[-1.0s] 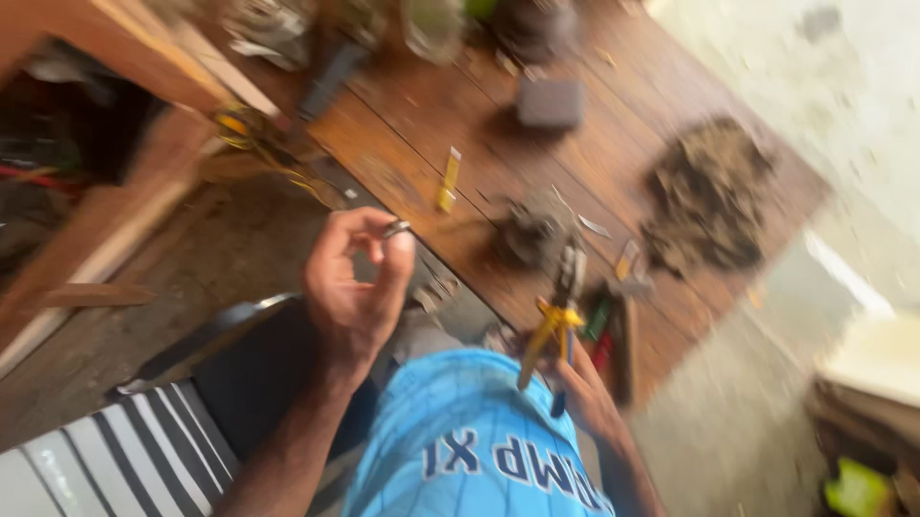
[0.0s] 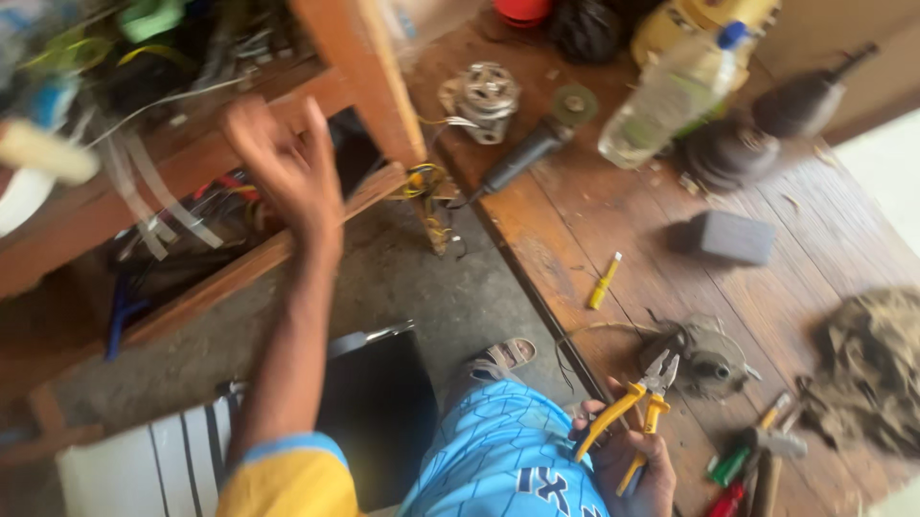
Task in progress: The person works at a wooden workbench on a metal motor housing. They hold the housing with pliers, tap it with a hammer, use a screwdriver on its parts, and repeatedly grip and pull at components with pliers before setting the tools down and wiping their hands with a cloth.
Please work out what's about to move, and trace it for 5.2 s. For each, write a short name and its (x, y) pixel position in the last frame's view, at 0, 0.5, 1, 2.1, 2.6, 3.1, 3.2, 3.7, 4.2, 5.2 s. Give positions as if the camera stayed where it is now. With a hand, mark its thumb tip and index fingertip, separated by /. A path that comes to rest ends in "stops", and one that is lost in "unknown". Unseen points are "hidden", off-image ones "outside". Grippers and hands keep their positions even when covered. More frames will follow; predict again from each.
yellow-handled pliers: (645, 395) (702, 475) outside outside outside outside outside (700, 516) (687, 515) (730, 437)
left hand: (314, 110)/(245, 97) (479, 375)/(473, 401) (658, 368)/(656, 355) (667, 362)/(676, 338) (679, 366)/(669, 346) (686, 366)/(677, 349) (685, 366)/(677, 352) (683, 365)/(676, 350) (685, 373)/(682, 341) (623, 402)/(611, 397)
right hand: (641, 435)/(612, 382) (651, 487)/(675, 469) outside outside outside outside outside outside outside (781, 446)/(815, 439)

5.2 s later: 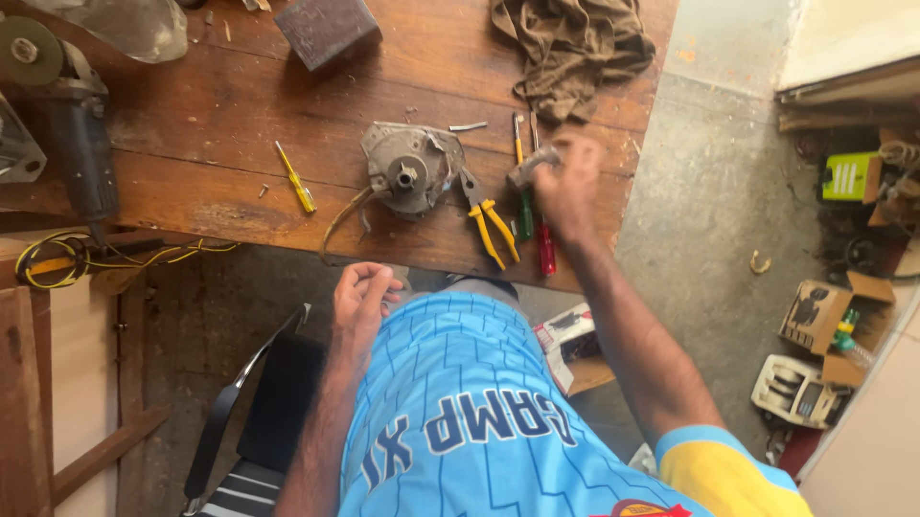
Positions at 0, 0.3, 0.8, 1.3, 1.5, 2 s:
brown cloth rag: (572, 50) (572, 50) (566, 70) (729, 315) (747, 312) (574, 43)
left hand: (385, 273)/(385, 272) (387, 284)/(390, 282) (472, 149)/(487, 138) (802, 324)/(796, 333) (671, 324)/(697, 277) (491, 195)/(525, 176)
right hand: (543, 165)/(558, 135) (563, 97)/(581, 63) (613, 190)/(614, 185) (774, 356)/(768, 309) (769, 321)/(811, 320) (555, 185)/(563, 149)

